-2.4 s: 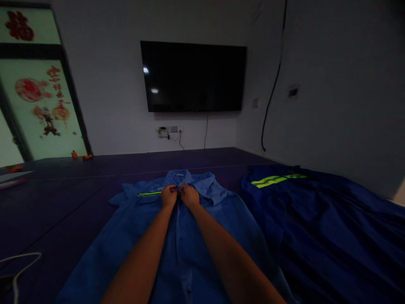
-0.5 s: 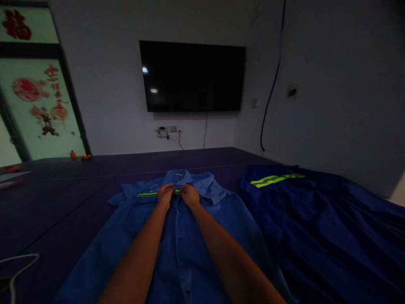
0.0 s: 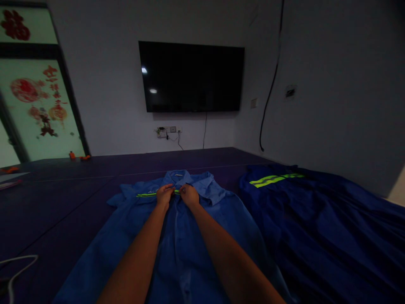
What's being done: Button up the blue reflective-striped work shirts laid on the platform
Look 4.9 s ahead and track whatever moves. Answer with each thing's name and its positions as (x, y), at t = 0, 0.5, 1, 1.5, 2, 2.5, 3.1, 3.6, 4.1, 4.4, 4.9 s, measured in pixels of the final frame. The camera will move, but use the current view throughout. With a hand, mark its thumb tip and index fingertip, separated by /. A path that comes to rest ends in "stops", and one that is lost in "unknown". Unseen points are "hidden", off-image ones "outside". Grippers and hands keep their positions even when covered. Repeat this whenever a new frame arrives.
left hand: (175, 187)/(173, 185) (175, 188)/(175, 185) (175, 191)/(176, 188) (176, 190)/(176, 186) (175, 189)/(175, 185) (174, 190)/(174, 185) (175, 188)/(174, 185) (176, 189)/(176, 186) (176, 194)/(179, 187) (176, 194)/(179, 191) (175, 193)/(177, 195)

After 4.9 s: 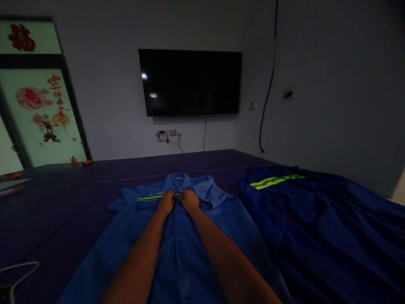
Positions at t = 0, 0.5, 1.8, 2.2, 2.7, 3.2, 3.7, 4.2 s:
left hand: (176, 196)/(177, 199) (176, 196)/(177, 199) (176, 196)/(177, 200) (177, 196)/(178, 199) (177, 196)/(179, 197) (175, 197)/(179, 191) stops

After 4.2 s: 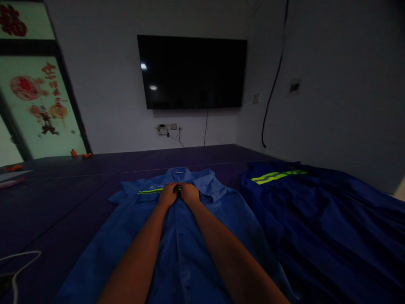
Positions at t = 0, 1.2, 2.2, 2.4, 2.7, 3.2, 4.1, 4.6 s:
light blue work shirt with reflective stripe: (178, 231) (178, 231) (178, 238) (178, 242) (178, 243) (178, 239) stops
left hand: (176, 191)/(181, 186) (176, 189)/(180, 188) (173, 201)/(177, 192) (173, 206)/(178, 203) (176, 208)/(181, 203) (173, 211)/(179, 196) (179, 207)/(181, 206) (175, 206)/(179, 204)
right hand: (182, 187)/(180, 187) (181, 189)/(180, 189) (180, 206)/(177, 199) (180, 209)/(178, 202) (181, 207)/(180, 207) (175, 208)/(182, 209) (183, 205)/(181, 205) (184, 204)/(181, 202)

